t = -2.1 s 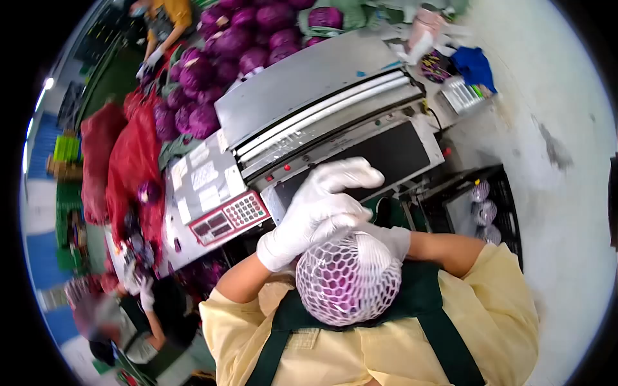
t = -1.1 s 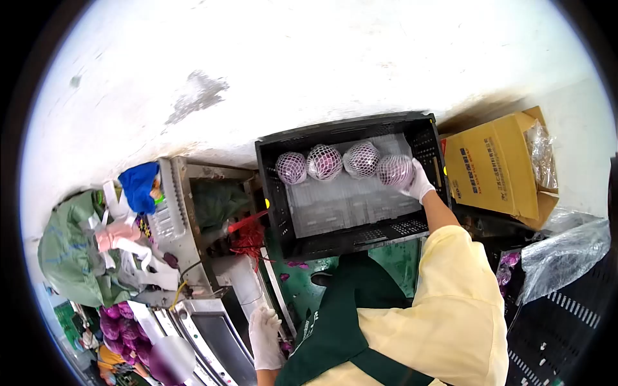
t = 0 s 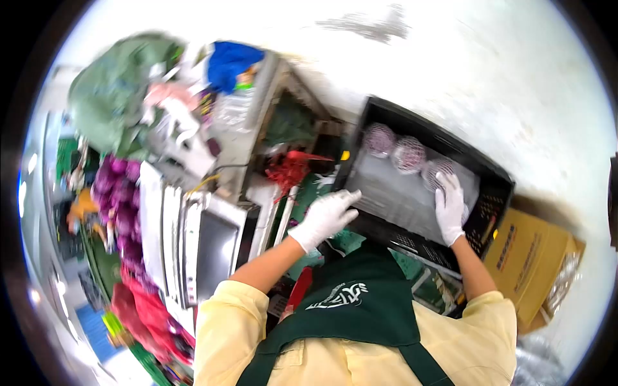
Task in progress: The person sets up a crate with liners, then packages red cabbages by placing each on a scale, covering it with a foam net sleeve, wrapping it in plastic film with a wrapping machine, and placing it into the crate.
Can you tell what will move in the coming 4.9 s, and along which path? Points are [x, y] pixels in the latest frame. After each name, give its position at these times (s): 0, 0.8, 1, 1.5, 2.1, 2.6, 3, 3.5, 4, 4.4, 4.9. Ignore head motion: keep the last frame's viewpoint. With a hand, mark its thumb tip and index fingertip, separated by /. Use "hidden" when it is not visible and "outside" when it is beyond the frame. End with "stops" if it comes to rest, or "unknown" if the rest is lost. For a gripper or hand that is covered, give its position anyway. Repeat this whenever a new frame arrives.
red cabbage: [147, 270] [147, 270] [147, 270] [148, 276] [175, 339] [174, 336] [173, 326] [181, 339] [172, 368] stops
white foam net sleeve: hidden hidden hidden hidden hidden hidden [167, 181] [180, 194] [165, 331] [179, 346] [184, 342]
left hand: [355, 213]/[357, 195] [186, 342]/[184, 339] [160, 311]/[154, 315] [149, 279]/[141, 282] [174, 336]/[172, 346] [178, 333]/[169, 338] [174, 324]/[167, 332] [181, 337]/[180, 342] [165, 346]/[154, 338] [168, 345]/[167, 341] [176, 351]/[177, 349]
right hand: [439, 192]/[440, 177] [266, 242]/[267, 231] [262, 242]/[264, 228] [268, 233]/[271, 221] [287, 221]/[283, 213] [218, 219]/[211, 207] [174, 181]/[171, 178] [164, 189]/[161, 184] [164, 331]/[162, 329] [167, 340]/[172, 339] [180, 340]/[183, 338]

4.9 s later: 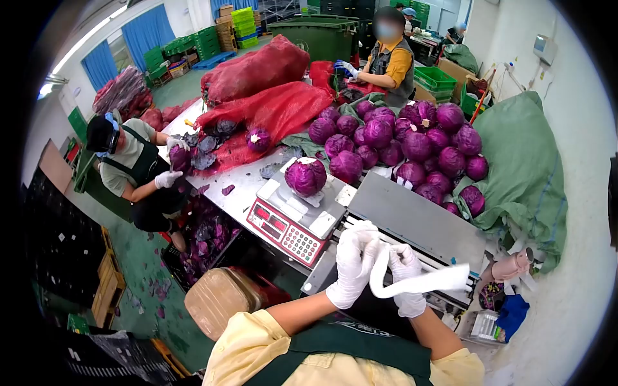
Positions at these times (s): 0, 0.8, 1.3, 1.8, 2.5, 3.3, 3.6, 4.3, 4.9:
red cabbage: [305, 177] [306, 172] [275, 196] [317, 243] [457, 229] [447, 216] [448, 214] [453, 204] [450, 208]
white foam net sleeve: [406, 283] [313, 167] [296, 210] [334, 253] [445, 228] [443, 223] [443, 220] [452, 206] [450, 208]
clear plastic film sheet: hidden hidden hidden hidden hidden hidden hidden [444, 233] [448, 214]
left hand: [372, 235]/[372, 234] [288, 176]/[286, 175] [278, 190]/[299, 196] [329, 228]/[336, 222] [440, 195]/[460, 199] [447, 185]/[451, 188] [441, 187]/[441, 182] [396, 188]/[398, 195] [450, 191]/[444, 192]
right hand: [388, 251]/[386, 251] [326, 164]/[320, 167] [318, 187]/[312, 189] [374, 253]/[361, 249] [492, 211]/[479, 202] [464, 206]/[455, 201] [470, 218]/[470, 210] [498, 242]/[498, 244] [455, 233]/[456, 202]

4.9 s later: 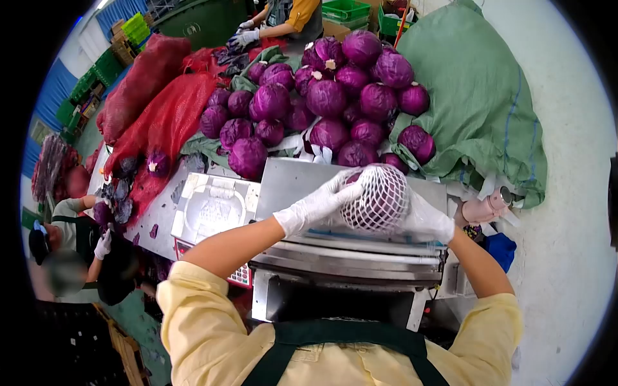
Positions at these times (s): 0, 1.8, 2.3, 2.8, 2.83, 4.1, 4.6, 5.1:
red cabbage: [375, 198] [331, 375] [290, 367] [446, 354] [445, 354] hidden hidden hidden
red cabbage: [247, 156] [247, 156] [247, 156] hidden hidden [252, 153] [216, 160] [228, 190]
white foam net sleeve: [375, 198] [331, 375] [290, 367] [445, 354] [445, 354] hidden hidden hidden
clear plastic film sheet: [372, 212] [329, 377] [296, 375] [447, 355] [446, 354] hidden hidden hidden
left hand: [361, 187]/[360, 175] [328, 340]/[321, 340] [334, 335]/[340, 325] [445, 331]/[442, 326] [443, 331]/[440, 325] [248, 138]/[221, 144] [208, 173]/[180, 154] [219, 221]/[185, 203]
right hand: [388, 238]/[383, 185] [332, 356]/[328, 354] [368, 347]/[337, 333] [460, 361]/[461, 351] [457, 360]/[458, 350] [429, 310]/[428, 303] [427, 308]/[420, 309] [438, 294]/[437, 290]

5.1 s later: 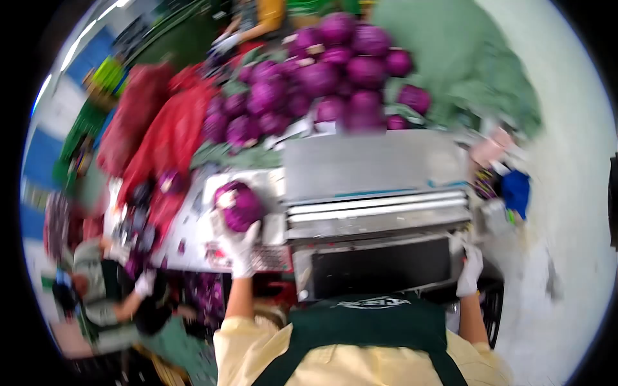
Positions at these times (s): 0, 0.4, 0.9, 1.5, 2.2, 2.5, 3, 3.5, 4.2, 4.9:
red cabbage: [238, 206] [224, 204] [225, 234] [225, 234] [225, 234] [233, 240] [237, 310] [349, 307] [373, 165] [374, 163]
white foam net sleeve: [452, 148] [452, 148] [463, 142] [418, 309] [241, 263] [235, 229] [254, 297] [351, 293] [372, 171] [374, 167]
left hand: [239, 232]/[202, 224] [244, 216]/[211, 201] [226, 237]/[211, 230] [347, 286]/[344, 282] [197, 268]/[197, 267] [215, 252]/[215, 252] [213, 289]/[235, 278] [264, 311]/[254, 281] [347, 140]/[353, 129] [292, 212]/[308, 190]
right hand: [462, 235]/[459, 233] [459, 155]/[458, 155] [470, 145]/[474, 148] [355, 289]/[341, 275] [243, 260]/[251, 257] [239, 216]/[238, 224] [235, 257]/[233, 264] [369, 262]/[342, 267] [386, 124]/[370, 122] [456, 189]/[436, 170]

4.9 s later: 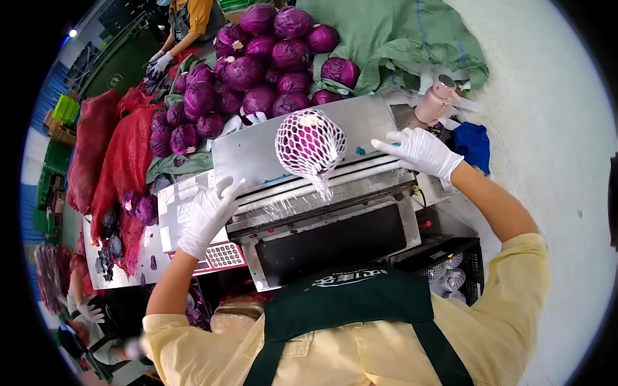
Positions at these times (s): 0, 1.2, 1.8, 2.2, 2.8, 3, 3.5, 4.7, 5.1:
red cabbage: [310, 143] [310, 145] [347, 262] [348, 269] [354, 286] [338, 315] [385, 319] [447, 308] hidden
white foam net sleeve: [310, 147] [310, 145] [347, 262] [348, 268] [353, 286] [338, 314] [385, 319] [447, 308] hidden
clear plastic film sheet: [314, 198] [311, 160] [340, 248] [348, 270] [354, 287] [338, 315] [386, 320] [447, 308] hidden
left hand: [234, 202]/[244, 179] [292, 143]/[286, 132] [329, 289]/[327, 270] [278, 283]/[288, 289] [349, 286]/[350, 284] [323, 268]/[319, 266] [417, 269]/[421, 266] [396, 316]/[396, 312] [158, 259]/[153, 261]
right hand: [405, 161]/[377, 142] [334, 167]/[318, 134] [384, 249]/[367, 254] [416, 244]/[409, 260] [361, 281]/[354, 275] [339, 283]/[330, 282] [430, 298]/[403, 300] [467, 293]/[464, 290] [430, 244]/[427, 236]

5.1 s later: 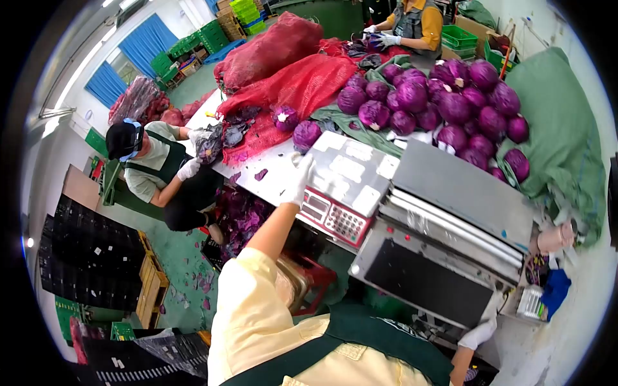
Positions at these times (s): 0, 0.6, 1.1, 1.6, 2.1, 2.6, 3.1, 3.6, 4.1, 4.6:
red cabbage: [307, 135] [320, 111] [354, 141] [336, 154] [336, 154] [336, 154] [343, 162] [334, 212] [410, 261] [496, 209]
white foam net sleeve: hidden hidden [568, 189] [563, 194] [494, 252] [413, 169] [338, 150] [336, 208] [416, 261] [493, 205]
left hand: [310, 152]/[296, 150] [309, 108]/[302, 102] [362, 130]/[355, 117] [364, 116]/[355, 107] [472, 195]/[472, 189] [379, 201]/[388, 202] [318, 154]/[316, 155] [317, 180]/[342, 188] [385, 205]/[414, 216] [447, 160]/[452, 156]
right hand: [493, 317]/[493, 310] [493, 303]/[491, 300] [550, 199]/[551, 196] [565, 198]/[565, 196] [479, 197]/[470, 197] [409, 176]/[404, 181] [350, 140]/[347, 146] [353, 175]/[343, 183] [449, 239]/[434, 239] [521, 193]/[506, 185]

